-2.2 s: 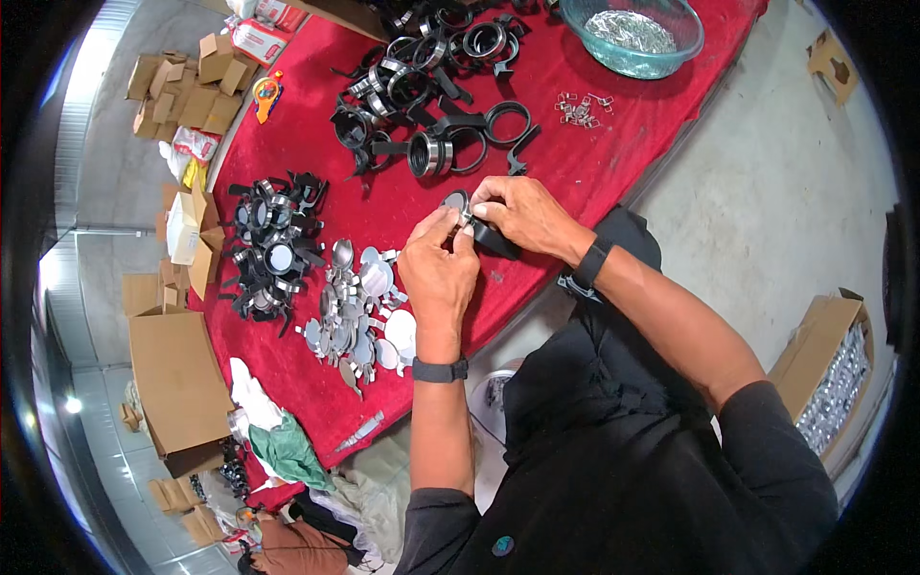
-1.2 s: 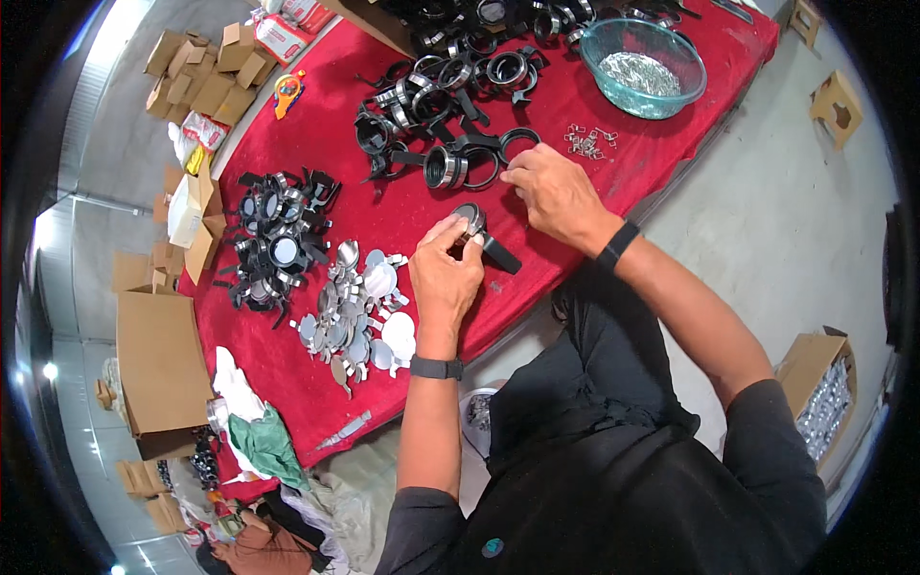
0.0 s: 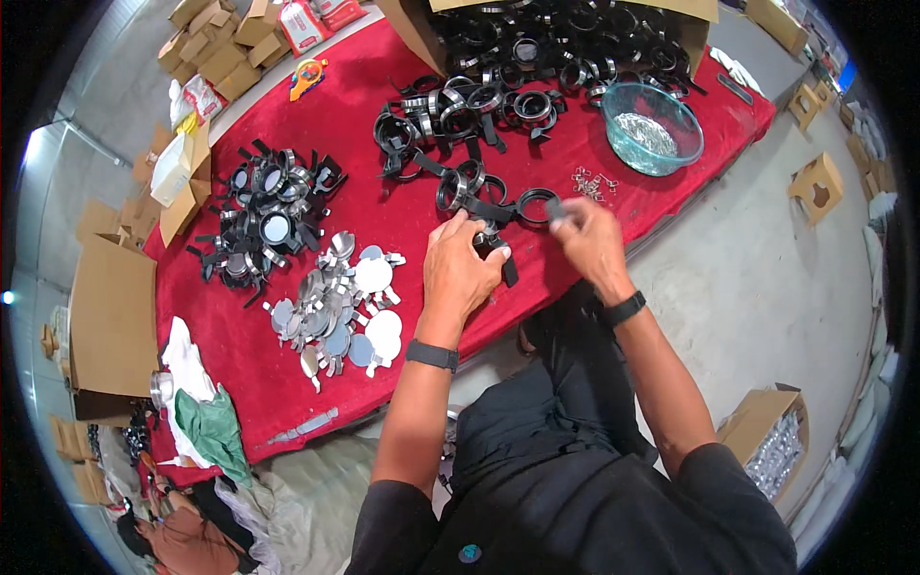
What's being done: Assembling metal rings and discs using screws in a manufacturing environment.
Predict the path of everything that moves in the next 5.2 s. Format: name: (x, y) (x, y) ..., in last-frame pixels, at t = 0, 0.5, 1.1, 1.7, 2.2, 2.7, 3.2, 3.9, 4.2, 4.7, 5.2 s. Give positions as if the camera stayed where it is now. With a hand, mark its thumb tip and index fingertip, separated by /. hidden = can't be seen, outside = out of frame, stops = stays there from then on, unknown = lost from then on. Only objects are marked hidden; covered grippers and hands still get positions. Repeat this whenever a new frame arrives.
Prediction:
black-handled metal ring with disc lid: (489, 241) (487, 247) (492, 241) (494, 245) (481, 252) (485, 247) (486, 246) (481, 252) (467, 260) (305, 201) hidden
black plastic handle tool: (558, 211) (525, 210) (506, 237) (512, 248) (527, 239) hidden hidden (522, 230) (517, 236) (514, 237) (528, 239)
left hand: (502, 250)/(478, 221) (508, 269)/(481, 237) (501, 254)/(489, 233) (512, 266)/(486, 236) (493, 288)/(471, 242) (497, 271)/(485, 235) (502, 272)/(487, 236) (498, 288)/(469, 247) (475, 292)/(454, 251) (286, 227)/(291, 209) (461, 233)/(445, 214)
right hand: (555, 222)/(559, 212) (529, 225)/(529, 210) (500, 253)/(513, 244) (511, 256)/(519, 248) (523, 246)/(525, 239) (499, 263)/(508, 252) (508, 273)/(517, 270) (524, 226)/(520, 239) (521, 232)/(518, 241) (517, 233)/(515, 244) (522, 247)/(518, 234)

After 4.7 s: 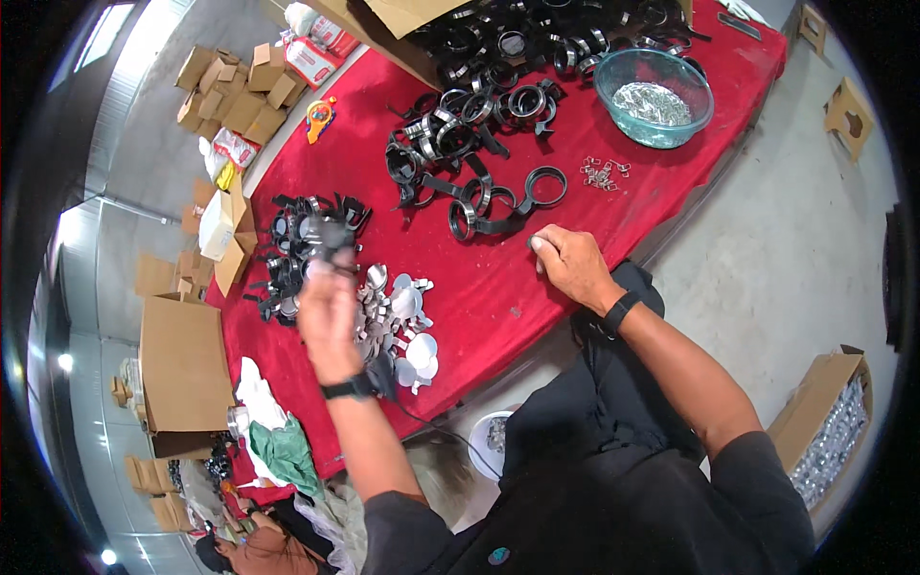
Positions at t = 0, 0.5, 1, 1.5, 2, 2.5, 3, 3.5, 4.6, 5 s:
black plastic handle tool: (533, 244) (548, 243) (616, 210) stops
black-handled metal ring: (461, 220) (474, 219) (477, 274) (501, 252) (500, 253) (500, 254) (486, 255) (517, 244) (520, 249) (526, 249)
round metal disc lid with tab: hidden hidden hidden hidden (401, 293) (427, 271) (497, 261) hidden (524, 233) (530, 234)
left hand: (321, 271)/(325, 253) (489, 245)/(472, 228) (481, 291)/(471, 285) (419, 304)/(403, 290) (417, 305)/(401, 284) (413, 275)/(416, 274) (484, 267)/(487, 259) (516, 256)/(511, 230) (534, 252)/(511, 234) (530, 251)/(512, 227)
right hand: (535, 240)/(538, 249) (545, 252)/(540, 239) (547, 241)/(553, 212) (530, 287)/(538, 272) (531, 288)/(539, 269) (523, 280)/(527, 252) (520, 276)/(512, 260) (584, 236)/(585, 226) (548, 237)/(545, 224) (556, 239)/(552, 228)

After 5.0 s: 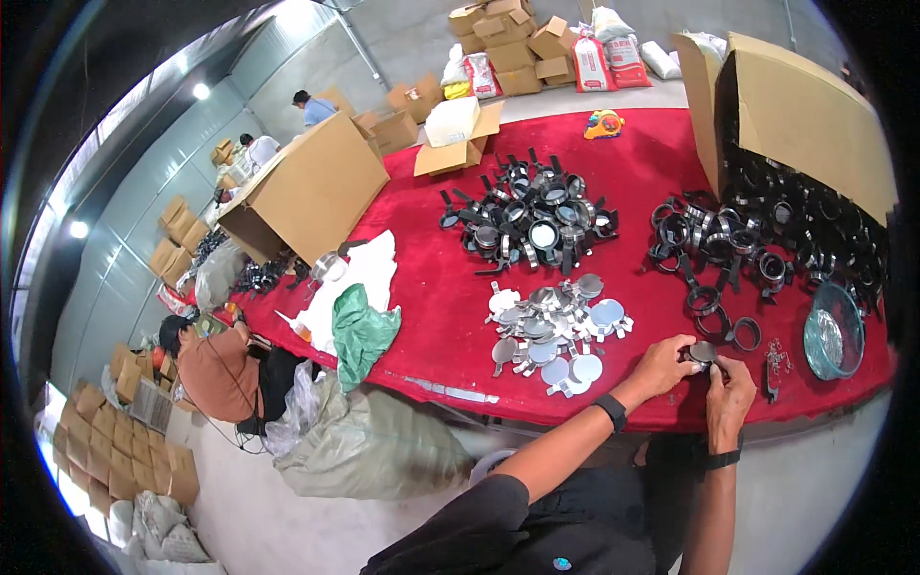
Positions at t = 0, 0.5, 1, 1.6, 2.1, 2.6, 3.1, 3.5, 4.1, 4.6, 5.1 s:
black-handled metal ring: (699, 359) (693, 359) (691, 361) (693, 361) (694, 362) (690, 362) (695, 361) (684, 348) stops
left hand: (691, 363)/(691, 336) (687, 368)/(685, 338) (685, 370)/(687, 341) (688, 369)/(691, 348) (691, 366)/(693, 349) (681, 365)/(684, 350) (684, 360)/(683, 347) (676, 348)/(671, 325) (673, 382)/(681, 347) stops
right hand: (716, 368)/(719, 360) (712, 371)/(714, 359) (714, 369)/(713, 360) (715, 367)/(715, 357) (718, 368)/(715, 362) (714, 349)/(709, 374) (702, 366)/(704, 355) (690, 350)/(692, 347) (775, 355)/(776, 351) (783, 365)/(785, 365) (787, 349)/(786, 354)

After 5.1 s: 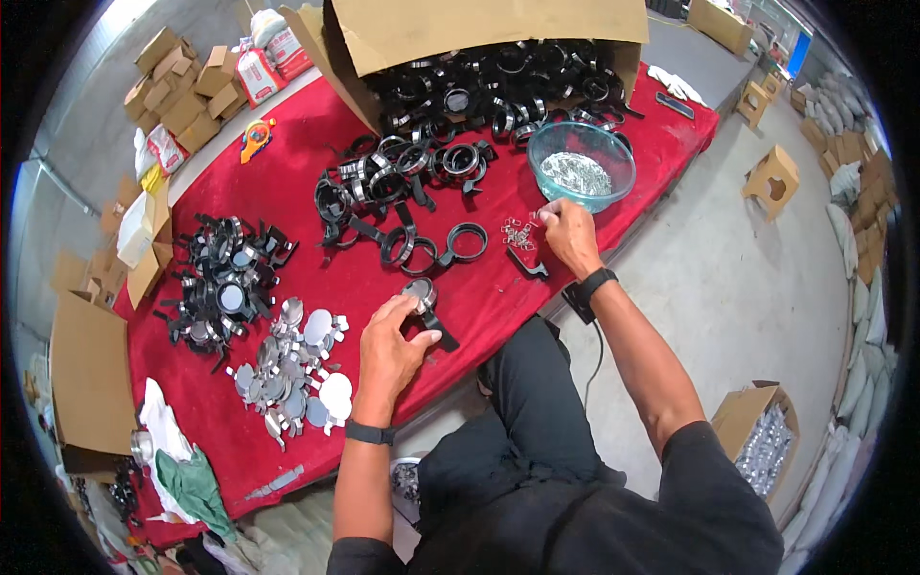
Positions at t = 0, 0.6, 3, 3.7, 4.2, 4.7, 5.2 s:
small metal spring: (536, 217) (535, 223) (426, 301) stops
left hand: (435, 338)/(416, 307) (435, 335)/(417, 302) (424, 309)/(423, 292) stops
right hand: (542, 215)/(545, 219) (538, 224)/(542, 226) (442, 305)/(433, 297) (455, 319)/(443, 305) (493, 295)/(485, 281) (539, 222)/(541, 217) (543, 227)/(543, 226)

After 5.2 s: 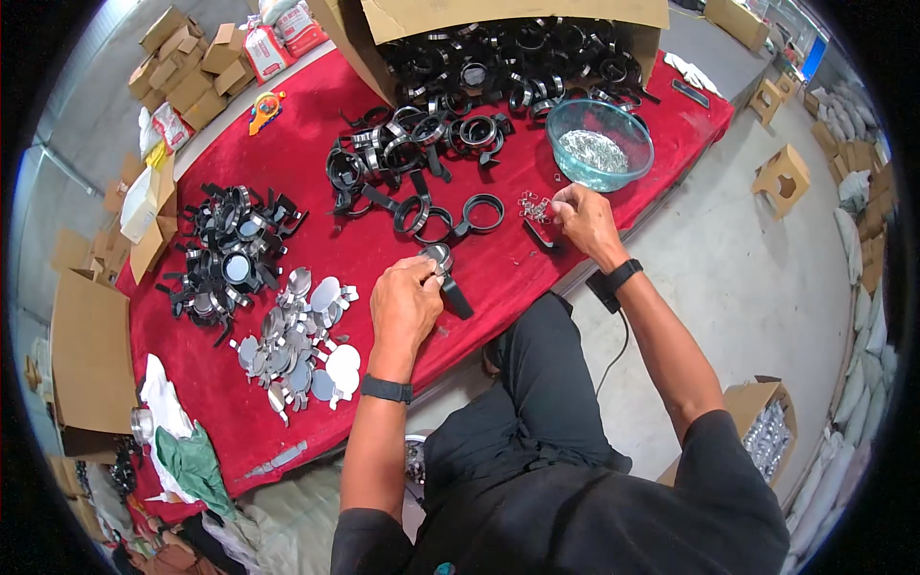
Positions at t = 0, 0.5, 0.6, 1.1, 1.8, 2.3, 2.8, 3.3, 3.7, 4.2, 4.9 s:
small metal pin: (551, 210) (458, 270) (452, 276) (448, 276) (439, 269) (437, 270) (436, 270) (440, 272) (437, 270) hidden hidden
left hand: (434, 278)/(433, 265) (431, 279)/(429, 266) (429, 280)/(429, 267) (426, 281)/(428, 265) (427, 280)/(428, 266) (427, 280)/(428, 265) (426, 279)/(425, 263) (423, 281)/(424, 263) (424, 281)/(425, 265) (423, 280)/(422, 263) (457, 300)/(432, 260)
right hand: (558, 203)/(558, 202) (469, 275)/(460, 267) (462, 280)/(453, 271) (456, 282)/(447, 270) (446, 266)/(446, 266) (442, 266)/(443, 269) (441, 268)/(444, 269) (446, 267)/(437, 273) (445, 271)/(442, 270) (449, 291)/(441, 273) (535, 233)/(539, 226)

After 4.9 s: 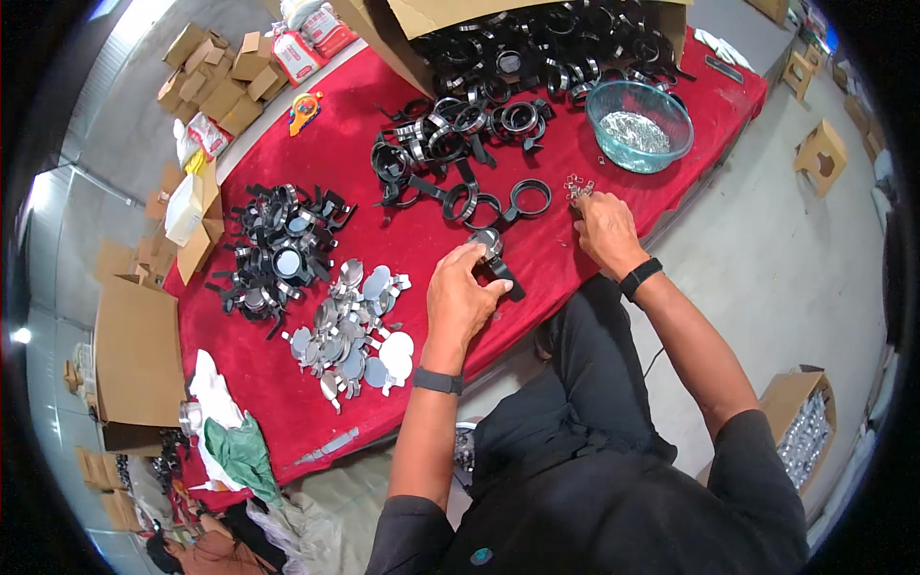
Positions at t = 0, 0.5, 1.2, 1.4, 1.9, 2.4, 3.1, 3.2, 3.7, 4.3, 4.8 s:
black plastic handle tool: (578, 210) (515, 242) (499, 244) (523, 235) (566, 198) (572, 195) (566, 188) (565, 186) (576, 188) stops
black-handled metal ring: (487, 246) (494, 247) (489, 246) (493, 245) (397, 260) hidden hidden hidden hidden hidden hidden
round metal disc lid with tab: (484, 240) (489, 239) (485, 239) (488, 239) (393, 255) hidden hidden hidden hidden hidden hidden
black-handled metal ring: (530, 198) (530, 198) (530, 198) (530, 198) (530, 198) (530, 198) (499, 201) (477, 204) (461, 252) (460, 276) (459, 276)
black-handled metal ring: (460, 203) (460, 203) (460, 203) (460, 203) (460, 203) (460, 203) (454, 208) (449, 212) (455, 237) stops
left hand: (506, 285)/(480, 248) (510, 275)/(482, 245) (503, 266)/(489, 243) (520, 270)/(491, 242) (429, 284)/(387, 247) (419, 253)/(377, 222) (493, 231)/(489, 221) (473, 232)/(471, 222) (475, 280)/(490, 282) (400, 296)/(391, 277) (379, 288)/(372, 280)
right hand: (579, 216)/(583, 210) (513, 248)/(506, 231) (505, 251)/(512, 242) (532, 241)/(531, 231) (566, 203)/(568, 192) (568, 202)/(573, 183) (555, 214)/(563, 177) (553, 215)/(560, 178) (534, 222)/(544, 203) (486, 288)/(501, 285) (486, 280)/(496, 271)

